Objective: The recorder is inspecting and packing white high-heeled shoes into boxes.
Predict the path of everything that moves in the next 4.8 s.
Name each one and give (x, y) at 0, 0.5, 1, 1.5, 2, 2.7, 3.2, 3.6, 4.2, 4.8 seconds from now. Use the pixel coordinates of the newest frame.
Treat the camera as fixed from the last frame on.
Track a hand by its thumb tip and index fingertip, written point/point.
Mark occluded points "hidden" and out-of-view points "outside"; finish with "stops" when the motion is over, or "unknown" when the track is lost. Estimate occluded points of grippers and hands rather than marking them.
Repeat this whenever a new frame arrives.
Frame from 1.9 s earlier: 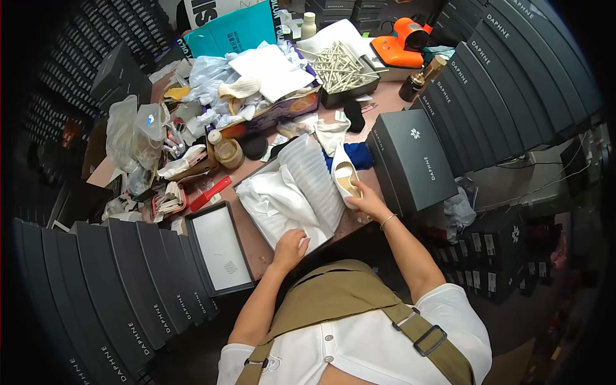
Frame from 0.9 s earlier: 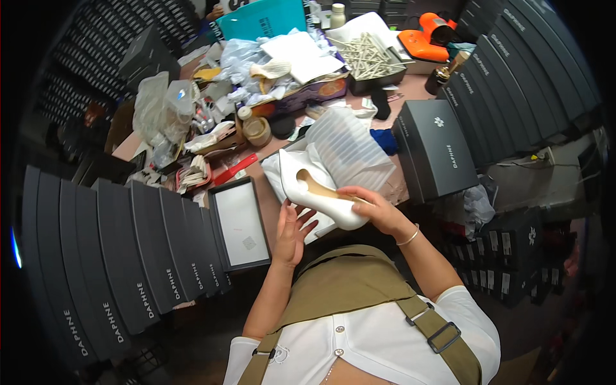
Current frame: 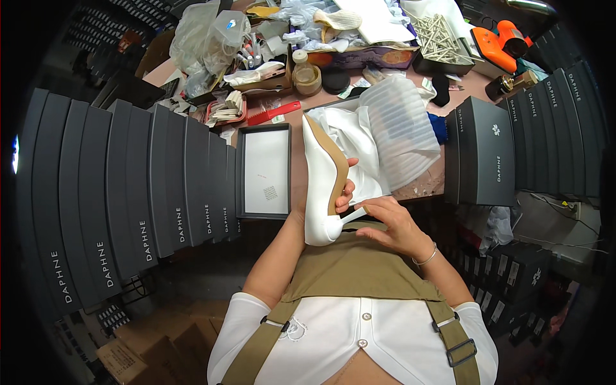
white high-heeled shoe: (323, 179) (327, 176) (340, 160) (344, 168) hidden hidden hidden hidden hidden hidden
dark gray shoebox base: (352, 154) (352, 154) (352, 154) (352, 154) (352, 154) (327, 157) (325, 166) (397, 214) (504, 319) (510, 315)
dark gray DAPHNE shoebox lid: (266, 170) (266, 170) (266, 170) (266, 170) (270, 158) (330, 146) (321, 163) (404, 216) (523, 318) (527, 316)
striped white foam wrapping sheet: (400, 130) (400, 130) (400, 130) (400, 130) (346, 148) hidden hidden hidden hidden hidden
left hand: (327, 167)/(355, 163) (332, 163)/(355, 161) (333, 173)/(327, 162) (330, 177)/(332, 160) (282, 197)/(275, 191) (308, 167)/(311, 171) (290, 157)/(293, 162) (338, 208)/(350, 186) (426, 279)/(437, 260) (363, 256)/(360, 236)
right hand: (361, 234)/(362, 209) (371, 221)/(374, 202) (350, 201)/(356, 179) (396, 201)/(395, 200) (333, 168)/(328, 137) (347, 125)/(357, 136) (343, 149)/(350, 152) (416, 249)/(435, 218) (520, 329)/(519, 330) (457, 225)/(462, 208)

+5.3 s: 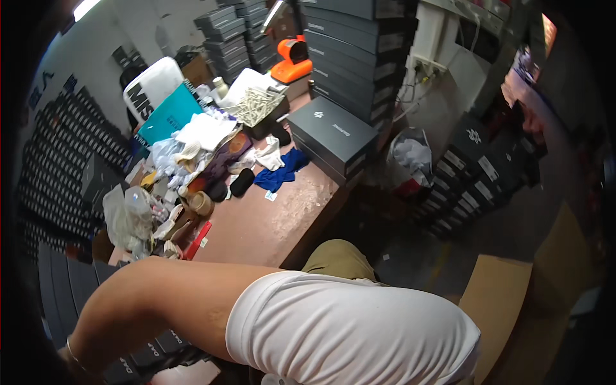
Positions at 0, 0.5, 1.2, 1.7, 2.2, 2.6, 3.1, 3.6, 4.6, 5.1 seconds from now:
dark gray shoebox base: hidden hidden (242, 262) (249, 240) stops
dark gray DAPHNE shoebox lid: hidden hidden (240, 259) (233, 236) (221, 276) (201, 270) stops
striped white foam wrapping sheet: hidden hidden hidden hidden (248, 251) (247, 253) (206, 261) (239, 272) (245, 272) (245, 272)
white high-heeled shoe: hidden hidden hidden hidden hidden hidden hidden (245, 253) (237, 253) (230, 263)
translucent white shoe bag: hidden hidden hidden hidden hidden hidden (244, 253) (241, 250) (234, 246) (222, 257)
left hand: (257, 303)/(252, 294) (194, 276)/(194, 261) (224, 275)/(231, 277) (209, 267)/(215, 263) (216, 275)/(202, 268) (236, 256)/(234, 255) (231, 248)/(221, 244) (224, 252)/(216, 248) (200, 259)/(215, 254) (186, 264)/(202, 254)

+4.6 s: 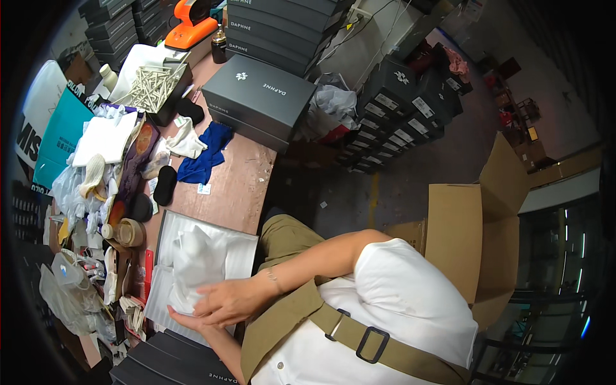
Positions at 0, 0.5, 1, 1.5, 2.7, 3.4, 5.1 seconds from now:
white high-heeled shoe: (195, 269) (196, 285) (215, 263) (196, 250) (188, 310) stops
translucent white shoe bag: (196, 268) (191, 288) (191, 286) (191, 311) (174, 324) stops
thin white shoe support stick: hidden hidden hidden (200, 253) (192, 225) (163, 227) (168, 234)
left hand: (168, 302)/(177, 284) (160, 317)/(165, 293) (167, 319)/(168, 312) (212, 319)/(196, 312) (206, 263)/(189, 267) (251, 257)/(241, 245) (201, 298)/(200, 287)
right hand: (217, 314)/(200, 310) (228, 296)/(208, 272) (220, 247)/(209, 245) (221, 270)/(208, 255) (208, 225)/(202, 224) (185, 237)/(174, 228) (201, 260)/(189, 246)

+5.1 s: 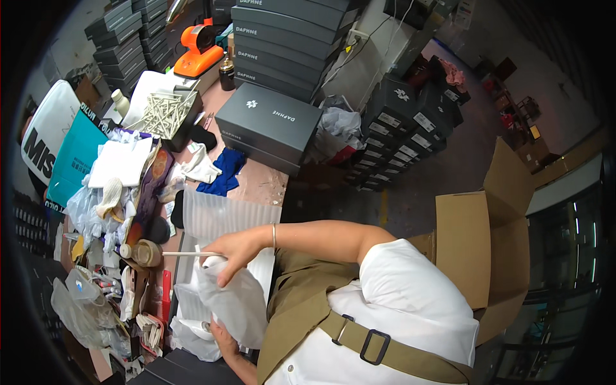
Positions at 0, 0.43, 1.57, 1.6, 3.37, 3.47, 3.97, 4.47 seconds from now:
white high-heeled shoe: (229, 294) (231, 275) (196, 281) (195, 279) (226, 268) (222, 268) (245, 298) (235, 320)
translucent white shoe bag: (231, 300) (214, 315) (225, 249) stops
thin white shoe support stick: (189, 254) (231, 223) hidden hidden hidden hidden hidden hidden
thin white shoe support stick: hidden (232, 263) (204, 288) (201, 285) (167, 108) (161, 109) hidden hidden
white tissue paper wad: hidden hidden hidden hidden (225, 267) (221, 267) (233, 295) (227, 276)
left hand: (218, 315)/(217, 305) (187, 347)/(186, 336) (174, 298)/(188, 272) (174, 298)/(189, 270) (203, 281)/(222, 257) (201, 283)/(216, 256) (225, 308)/(232, 289) (218, 338)/(223, 310)
right hand: (222, 278)/(209, 265) (249, 242)/(242, 238) (193, 190)/(192, 187) (180, 171)/(178, 167) (175, 122)/(166, 114) (159, 141)/(148, 128) (238, 298)/(229, 295) (228, 280)/(225, 278)

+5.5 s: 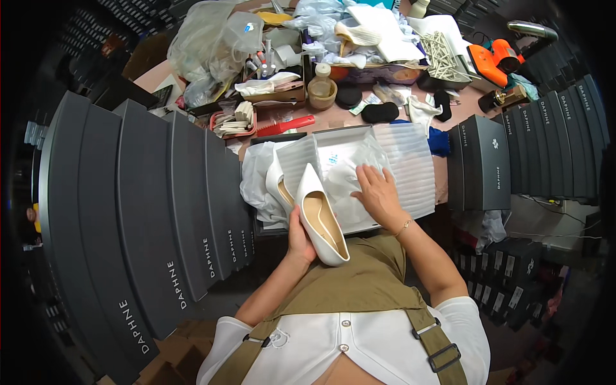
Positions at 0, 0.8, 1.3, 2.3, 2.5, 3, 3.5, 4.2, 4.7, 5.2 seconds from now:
white high-heeled shoe: (321, 216) (317, 230) (328, 231) (320, 235) (327, 229) (329, 226) (312, 209) (312, 202) (323, 220) (321, 211)
white tissue paper wad: (343, 179) (343, 179) (343, 179) (343, 179) (343, 179) (343, 179) (343, 179) (343, 179) (343, 179) (352, 170)
white cardboard toe insert: hidden hidden hidden hidden hidden hidden (330, 163) (335, 170) (313, 197) (316, 196)
left hand: (297, 207)/(322, 203) (289, 187)/(300, 190) (310, 180)/(325, 182) (294, 184)/(315, 187) (300, 179)/(320, 184) (301, 201)/(324, 202) (283, 196)/(314, 193) (282, 191)/(311, 186) (308, 206)/(321, 204) (305, 199)/(321, 200)
right hand: (352, 187)/(359, 166) (288, 217)/(294, 216) (315, 217)/(314, 205) (317, 245)/(308, 232) (326, 239)/(317, 229) (312, 223)/(320, 215) (336, 162)/(341, 157) (340, 178)/(332, 171) (314, 209)/(317, 204) (362, 173)/(360, 165)

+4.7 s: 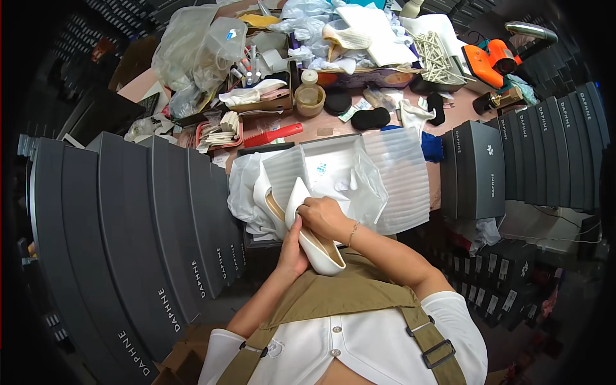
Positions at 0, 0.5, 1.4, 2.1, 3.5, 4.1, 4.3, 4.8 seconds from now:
white high-heeled shoe: (313, 231) (310, 222) (321, 238) (316, 223) (288, 208) stops
white tissue paper wad: (341, 185) (342, 177) (335, 181) (308, 207) hidden hidden hidden hidden
left hand: (296, 218)/(311, 215) (294, 212)/(311, 211) (308, 224)/(309, 215) (307, 214)/(302, 205) (293, 193)/(327, 186) (292, 195)/(335, 196) (292, 197)/(334, 193) (291, 195)/(329, 194)
right hand: (304, 221)/(306, 215) (353, 180)/(351, 172) (311, 213)/(294, 180) (318, 221)/(318, 210) (316, 250)/(312, 240) (311, 262)/(303, 254) (310, 261)/(301, 252) (333, 241)/(330, 233)

